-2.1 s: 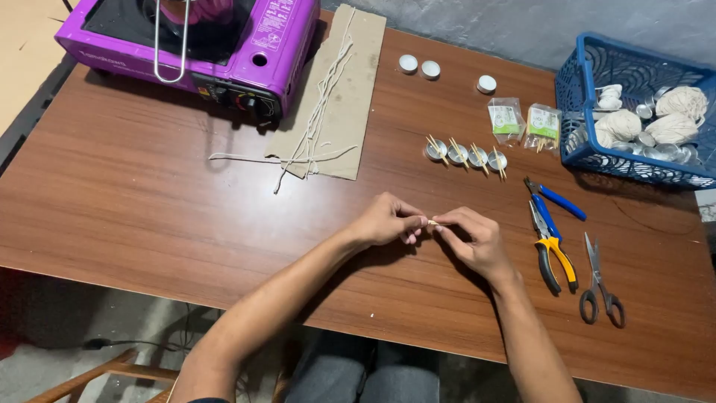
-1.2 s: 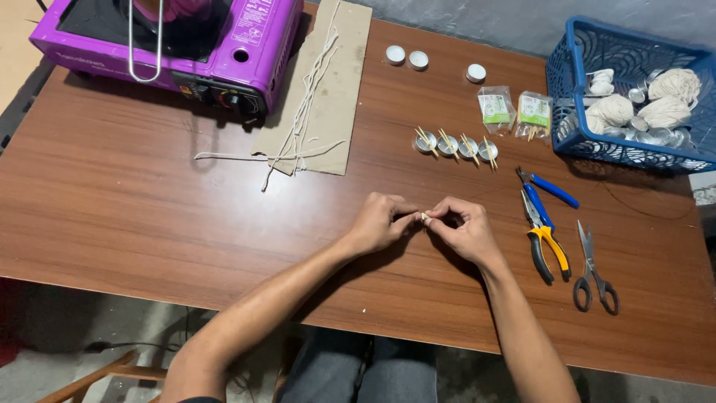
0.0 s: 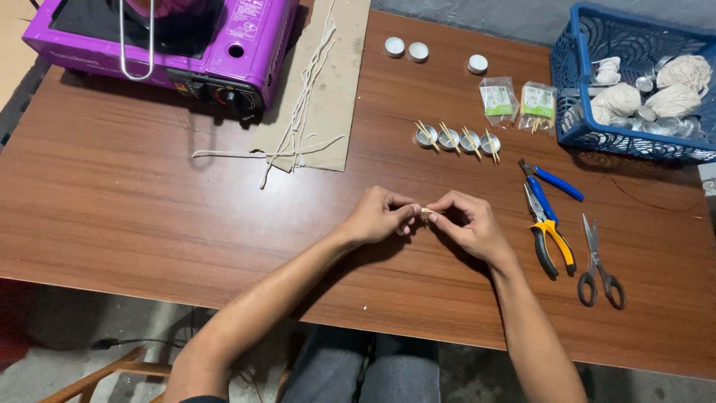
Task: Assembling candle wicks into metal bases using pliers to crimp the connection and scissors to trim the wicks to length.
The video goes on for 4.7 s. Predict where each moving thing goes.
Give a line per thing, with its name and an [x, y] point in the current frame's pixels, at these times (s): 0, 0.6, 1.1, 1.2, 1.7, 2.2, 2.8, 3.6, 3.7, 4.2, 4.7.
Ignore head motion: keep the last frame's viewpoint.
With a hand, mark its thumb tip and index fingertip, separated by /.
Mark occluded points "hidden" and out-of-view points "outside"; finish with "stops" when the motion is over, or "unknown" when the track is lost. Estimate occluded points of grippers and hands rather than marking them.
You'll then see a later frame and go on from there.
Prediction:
bound toothpick wick holder: [426, 210] [428, 217] [426, 239] [424, 232] [424, 213] stops
blue-handled cutters: [546, 185] [546, 185] [546, 185] [546, 185] [546, 185] [546, 185] [531, 183] [503, 199] [462, 228] [435, 230] [430, 224]
left hand: [416, 211]/[424, 208] [415, 215]/[423, 213] [411, 236]/[416, 245] [413, 231]/[418, 240] [414, 214]/[419, 215] stops
right hand: [430, 217]/[428, 210] [428, 220]/[425, 217] [433, 233]/[433, 231] [433, 229]/[436, 229] [426, 229]/[435, 228] [527, 183]/[526, 175] [530, 185]/[537, 181] [513, 207]/[515, 202] [467, 227]/[485, 225] [440, 232]/[465, 225] [439, 229]/[462, 223]

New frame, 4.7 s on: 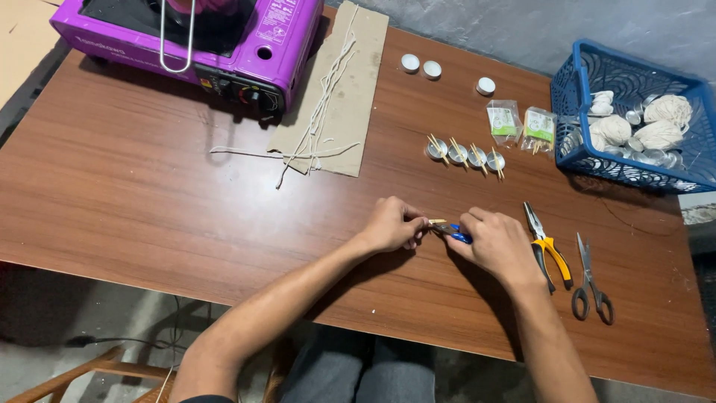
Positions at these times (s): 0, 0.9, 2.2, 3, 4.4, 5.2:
blue-handled cutters: [456, 232] [454, 232] [504, 222] [551, 198] [557, 211] [557, 211]
right hand: [446, 240]/[469, 235] [451, 239]/[462, 233] [475, 237]/[514, 232] [536, 193]/[560, 196] [465, 221]/[460, 217] [435, 235]/[437, 230]

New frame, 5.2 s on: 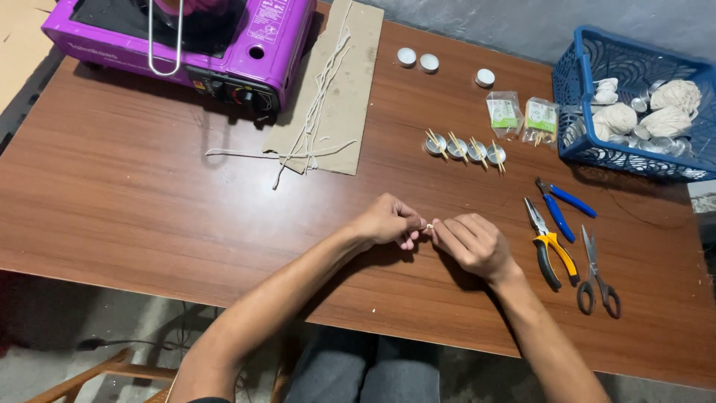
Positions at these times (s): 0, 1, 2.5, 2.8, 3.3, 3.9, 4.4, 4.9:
bound toothpick wick holder: [428, 226] [433, 238] [432, 241] [432, 243] [432, 242] [433, 245] [433, 238] [420, 200]
yellow and black needle-nose pliers: [546, 237] [545, 239] [476, 258] [475, 259] [476, 259] [476, 261] [480, 255] [528, 243]
left hand: [421, 225]/[427, 228] [422, 234]/[424, 241] [422, 241]/[426, 242] [421, 241]/[427, 241] [422, 242]/[427, 241] [422, 242]/[427, 245] [422, 237]/[426, 239] [412, 203]/[416, 205]
right hand: [434, 230]/[436, 225] [540, 249]/[551, 255] [471, 271]/[488, 279] [471, 273]/[487, 279] [471, 272]/[487, 279] [471, 274]/[487, 282] [475, 269]/[491, 276] [524, 255]/[533, 263]

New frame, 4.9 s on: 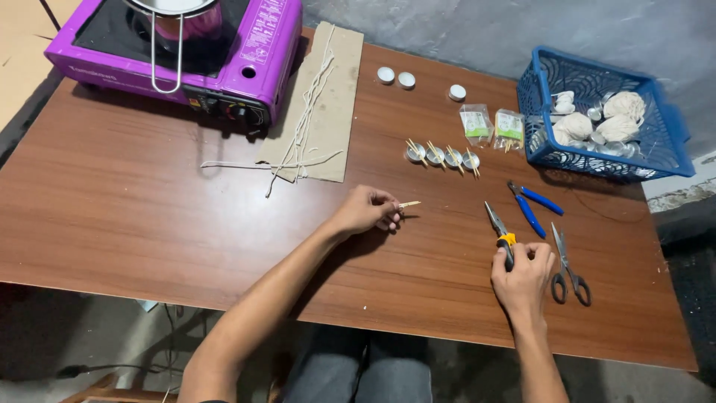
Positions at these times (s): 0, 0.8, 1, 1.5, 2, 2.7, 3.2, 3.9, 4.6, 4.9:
bound toothpick wick holder: [406, 204] [414, 225] [416, 222] [423, 213] [429, 214] [416, 199] [372, 146] [375, 155] [393, 145] [392, 144]
empty metal tealight cup: hidden hidden hidden hidden hidden [590, 139] [404, 163] [395, 150] stops
left hand: [398, 207]/[402, 209] [406, 225]/[410, 228] [406, 227]/[407, 224] [398, 220]/[403, 217] [408, 223]/[401, 222] [401, 208]/[391, 210] [362, 161]/[359, 159] [369, 167]/[365, 167] [385, 159]/[375, 159] [380, 158]/[373, 161]
right hand: [503, 251]/[512, 258] [419, 227]/[417, 223] [426, 223]/[423, 220] [444, 212]/[447, 202] [579, 132]/[601, 137] [590, 138]/[595, 132] [407, 174]/[400, 171] [402, 172]/[400, 167] [394, 222]/[395, 213] [394, 223]/[395, 214]

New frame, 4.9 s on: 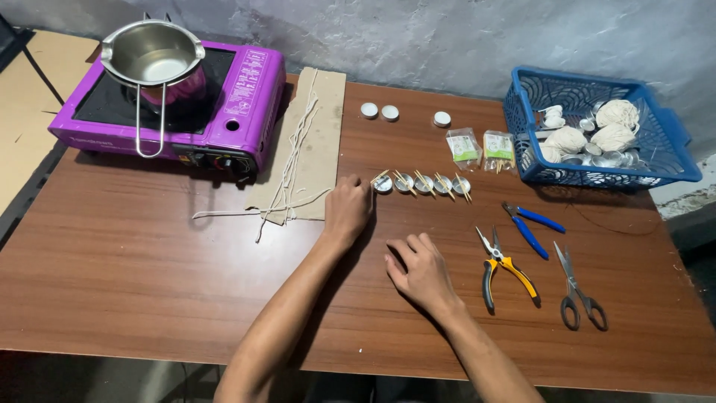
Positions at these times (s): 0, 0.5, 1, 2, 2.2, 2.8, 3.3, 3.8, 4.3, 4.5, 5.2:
black-handled scissors: [572, 285] [572, 285] [572, 285] [572, 285] [572, 285] [572, 285] [572, 285] [583, 293] [594, 311] [600, 318] [429, 292]
long white wick string: [264, 212] [264, 212] [264, 212] [264, 212] [264, 212] [264, 212] [256, 218] [307, 240] [322, 246] [321, 247] [329, 244]
left hand: [371, 191]/[364, 195] [373, 188]/[365, 192] [353, 222]/[346, 203] [279, 280]/[273, 263] [282, 259]/[275, 243] [299, 203]/[299, 192] [307, 211]/[311, 206] [351, 243]/[348, 230] [371, 238]/[375, 232] [372, 238]/[373, 238] [381, 229]/[380, 240]
right hand: [387, 257]/[388, 247] [387, 257]/[389, 247] [415, 263]/[416, 253] [483, 286]/[511, 285] [484, 286]/[511, 282] [488, 284]/[509, 279] [493, 283]/[514, 280] [579, 309]/[592, 308] [603, 332]/[619, 333] [609, 342]/[616, 346] [414, 306]/[432, 314]

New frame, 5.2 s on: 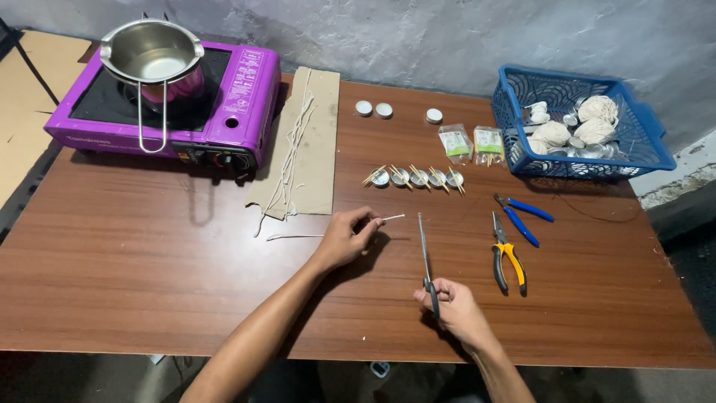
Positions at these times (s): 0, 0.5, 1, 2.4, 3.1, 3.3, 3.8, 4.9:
black-handled scissors: [428, 280] [406, 265] [402, 262] [404, 250] [404, 248] [404, 249] [406, 247] [449, 241]
left hand: [381, 220]/[380, 230] [381, 224]/[383, 223] [384, 226]/[389, 224] [388, 231]/[390, 226] [388, 230]/[391, 226] [388, 230]/[390, 226] [393, 235]/[396, 232] [371, 221]/[377, 214]
right hand: [414, 293]/[432, 301] [394, 276]/[406, 293] [390, 272]/[404, 289] [397, 255]/[408, 282] [397, 253]/[406, 282] [398, 254]/[407, 283] [402, 252]/[410, 283] [468, 245]/[438, 276]

